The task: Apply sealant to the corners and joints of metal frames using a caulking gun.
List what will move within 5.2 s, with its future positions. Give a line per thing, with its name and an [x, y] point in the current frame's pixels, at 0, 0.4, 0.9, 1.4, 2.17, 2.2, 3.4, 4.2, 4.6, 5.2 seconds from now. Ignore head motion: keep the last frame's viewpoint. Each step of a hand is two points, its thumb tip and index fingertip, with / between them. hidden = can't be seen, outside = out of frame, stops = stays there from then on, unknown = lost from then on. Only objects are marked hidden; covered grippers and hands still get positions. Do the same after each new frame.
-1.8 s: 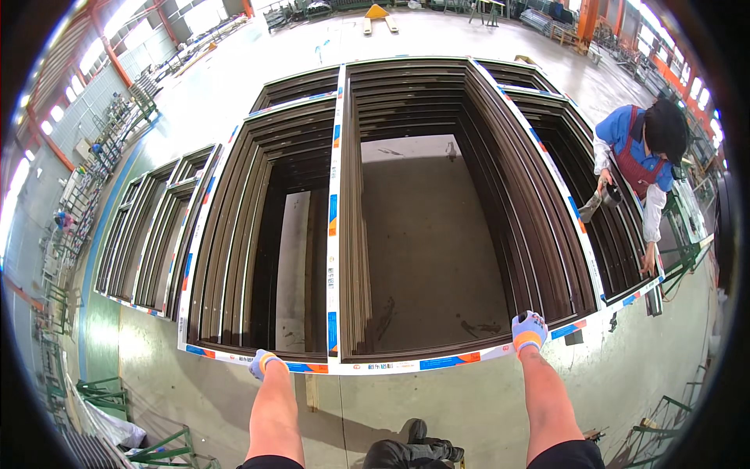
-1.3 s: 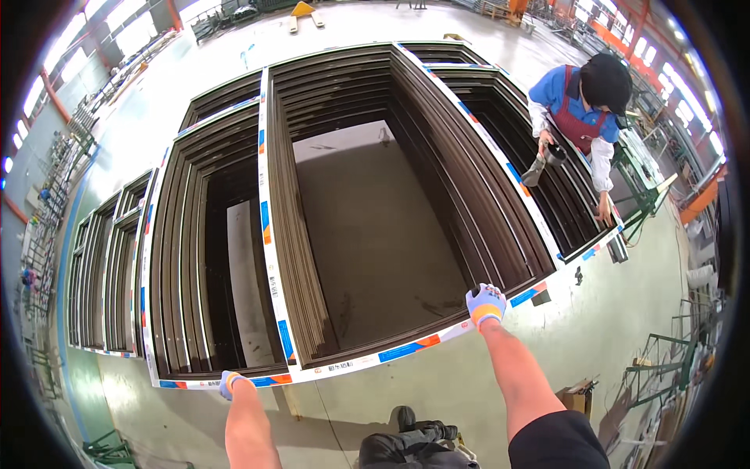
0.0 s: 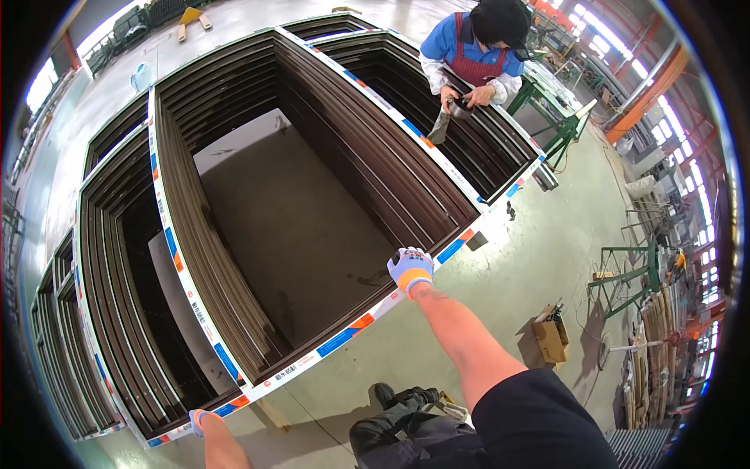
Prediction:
left hand: [207, 416]/[206, 418] [208, 415]/[206, 417] [209, 415]/[206, 416] [213, 418]/[210, 418] [207, 420]/[216, 429] [208, 420]/[216, 429] outside outside outside outside
right hand: [392, 260]/[401, 259] [392, 259]/[402, 259] [391, 260]/[401, 259] [393, 260]/[403, 259] [414, 259]/[423, 252] [414, 260]/[423, 252] [402, 242]/[411, 235] [268, 397]/[267, 392] [311, 463]/[316, 459] outside

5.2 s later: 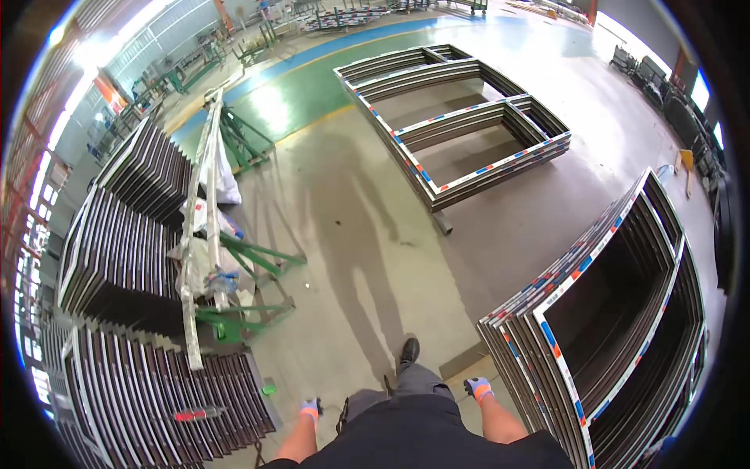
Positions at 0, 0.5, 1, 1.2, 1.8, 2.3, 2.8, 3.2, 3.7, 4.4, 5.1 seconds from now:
left hand: [317, 395]/[318, 398] [307, 336]/[307, 341] [332, 218]/[330, 222] [364, 198]/[362, 202] [395, 206]/[391, 210] [401, 212]/[396, 215] [471, 196]/[464, 199] [474, 200]/[465, 202] [469, 206]/[459, 209] [484, 201]/[474, 202] [460, 189]/[458, 191]
right hand: [464, 379]/[463, 384] [471, 313]/[471, 317] [435, 347]/[431, 352] [434, 358]/[430, 360] [545, 291]/[557, 297] [534, 287]/[546, 299] [538, 301]/[548, 313] [540, 303]/[549, 315] [540, 313]/[543, 324] [536, 310]/[540, 322] [534, 274]/[537, 287]

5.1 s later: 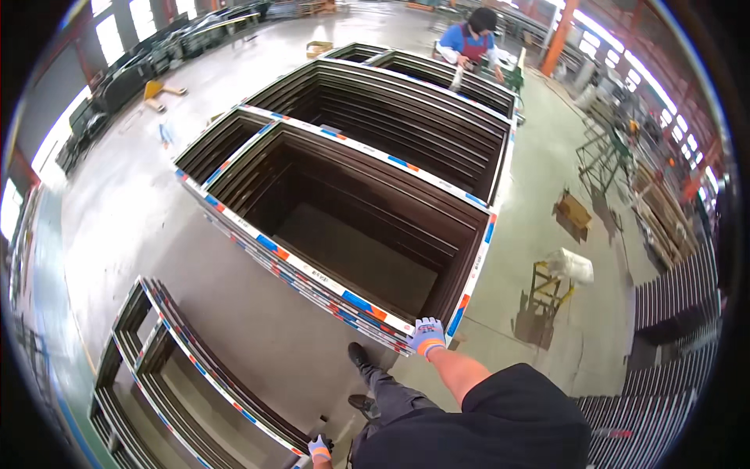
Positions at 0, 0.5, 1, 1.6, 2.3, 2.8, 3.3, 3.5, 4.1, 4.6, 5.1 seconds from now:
left hand: [321, 434]/[324, 435] [312, 419]/[314, 421] [313, 429]/[316, 431] [314, 425]/[316, 426] [315, 425]/[316, 427] [322, 428]/[324, 428] [322, 426]/[324, 426] [323, 426]/[324, 426] [320, 425]/[322, 426] [321, 426]/[323, 426] [330, 423]/[332, 424]

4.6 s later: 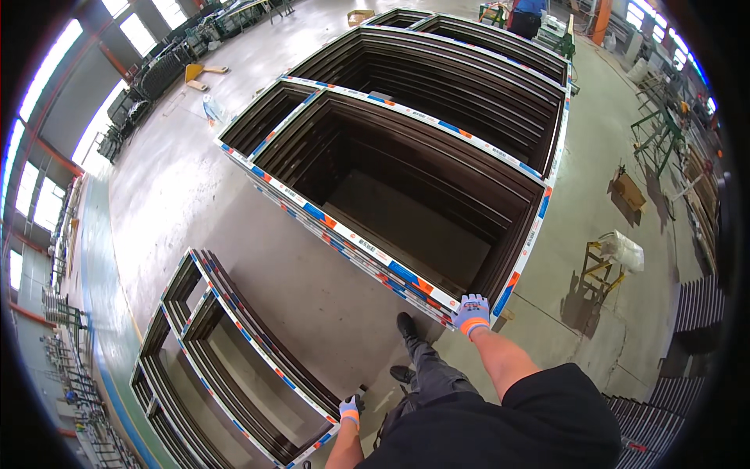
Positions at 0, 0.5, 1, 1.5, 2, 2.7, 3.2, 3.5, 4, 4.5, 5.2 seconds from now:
left hand: [356, 395]/[358, 395] [365, 393]/[367, 393] [378, 387]/[377, 392] [376, 387]/[375, 390] [375, 390]/[373, 394] [358, 392]/[360, 392] stops
right hand: [453, 313]/[465, 303] [460, 315]/[471, 304] [474, 305]/[484, 294] [474, 303]/[484, 292] [472, 306]/[481, 294] [456, 315]/[467, 305] stops

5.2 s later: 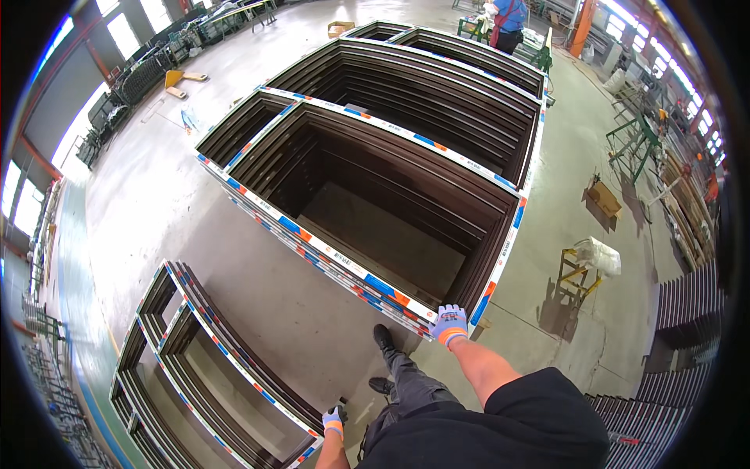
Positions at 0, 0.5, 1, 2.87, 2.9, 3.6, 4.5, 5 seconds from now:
left hand: [339, 405]/[340, 405] [339, 405]/[340, 405] [338, 405]/[340, 405] [340, 406]/[342, 406] [340, 406]/[342, 406] [334, 411]/[336, 411] [409, 388]/[406, 387] [405, 399]/[404, 401]

